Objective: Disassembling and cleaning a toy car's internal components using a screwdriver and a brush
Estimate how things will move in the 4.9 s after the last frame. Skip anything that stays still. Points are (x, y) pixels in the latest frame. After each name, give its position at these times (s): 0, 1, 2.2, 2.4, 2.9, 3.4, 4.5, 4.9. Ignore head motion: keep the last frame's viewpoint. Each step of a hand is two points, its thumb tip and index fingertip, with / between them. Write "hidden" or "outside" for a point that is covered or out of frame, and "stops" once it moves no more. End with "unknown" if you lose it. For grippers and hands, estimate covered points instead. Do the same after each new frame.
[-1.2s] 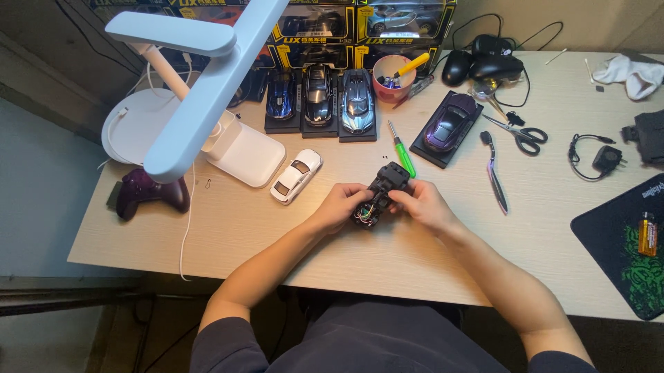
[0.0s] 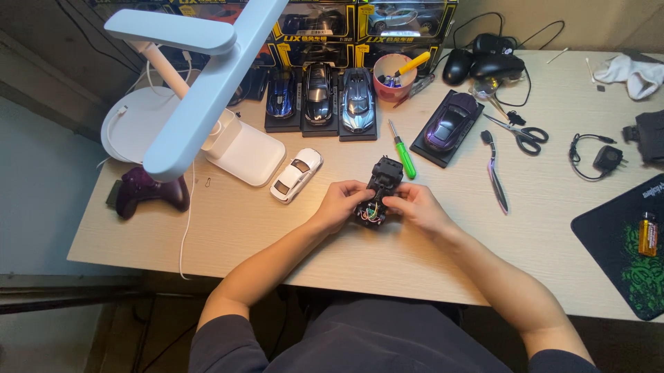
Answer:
black toy car chassis with exposed wires: (380, 192) (380, 190) (383, 186) (384, 185) (382, 190) (393, 177) (381, 185) (375, 194)
left hand: (374, 192)/(373, 189) (375, 191)/(374, 188) (371, 185)/(374, 182) (372, 187)/(373, 185) (372, 191)/(371, 191) (369, 183)/(368, 170) (351, 172)/(349, 162) (336, 168)/(326, 156)
right hand: (379, 201)/(379, 194) (380, 199)/(378, 195) (382, 188)/(377, 187) (382, 188)/(378, 187) (385, 196)/(382, 195) (385, 194)/(387, 183) (396, 207)/(400, 171) (385, 219)/(394, 189)

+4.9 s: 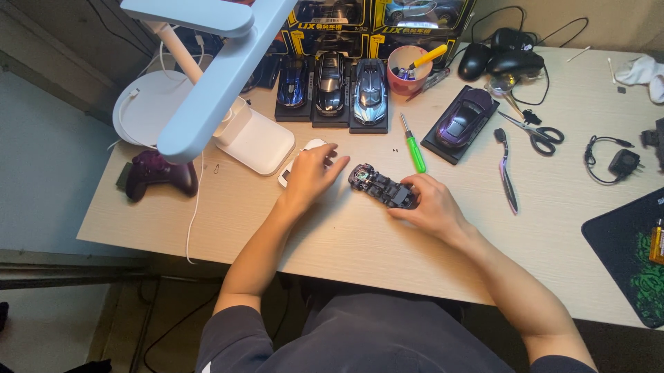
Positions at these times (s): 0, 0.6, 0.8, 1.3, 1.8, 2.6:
black toy car chassis with exposed wires: (384, 188) (378, 193) (367, 191) (371, 179) hidden hidden
white toy car body shell: (301, 162) (310, 165) (322, 169) (356, 176) (362, 176) (362, 175)
left hand: (346, 159)/(336, 146) (317, 179)/(303, 157) (331, 174)/(313, 159) (361, 189)/(347, 164) (368, 191)/(356, 164) (366, 189)/(354, 165)
right hand: (392, 212)/(403, 183) (373, 233)/(394, 176) (374, 235)/(383, 181) (380, 233)/(368, 208) (381, 234)/(369, 221) (386, 225)/(377, 218)

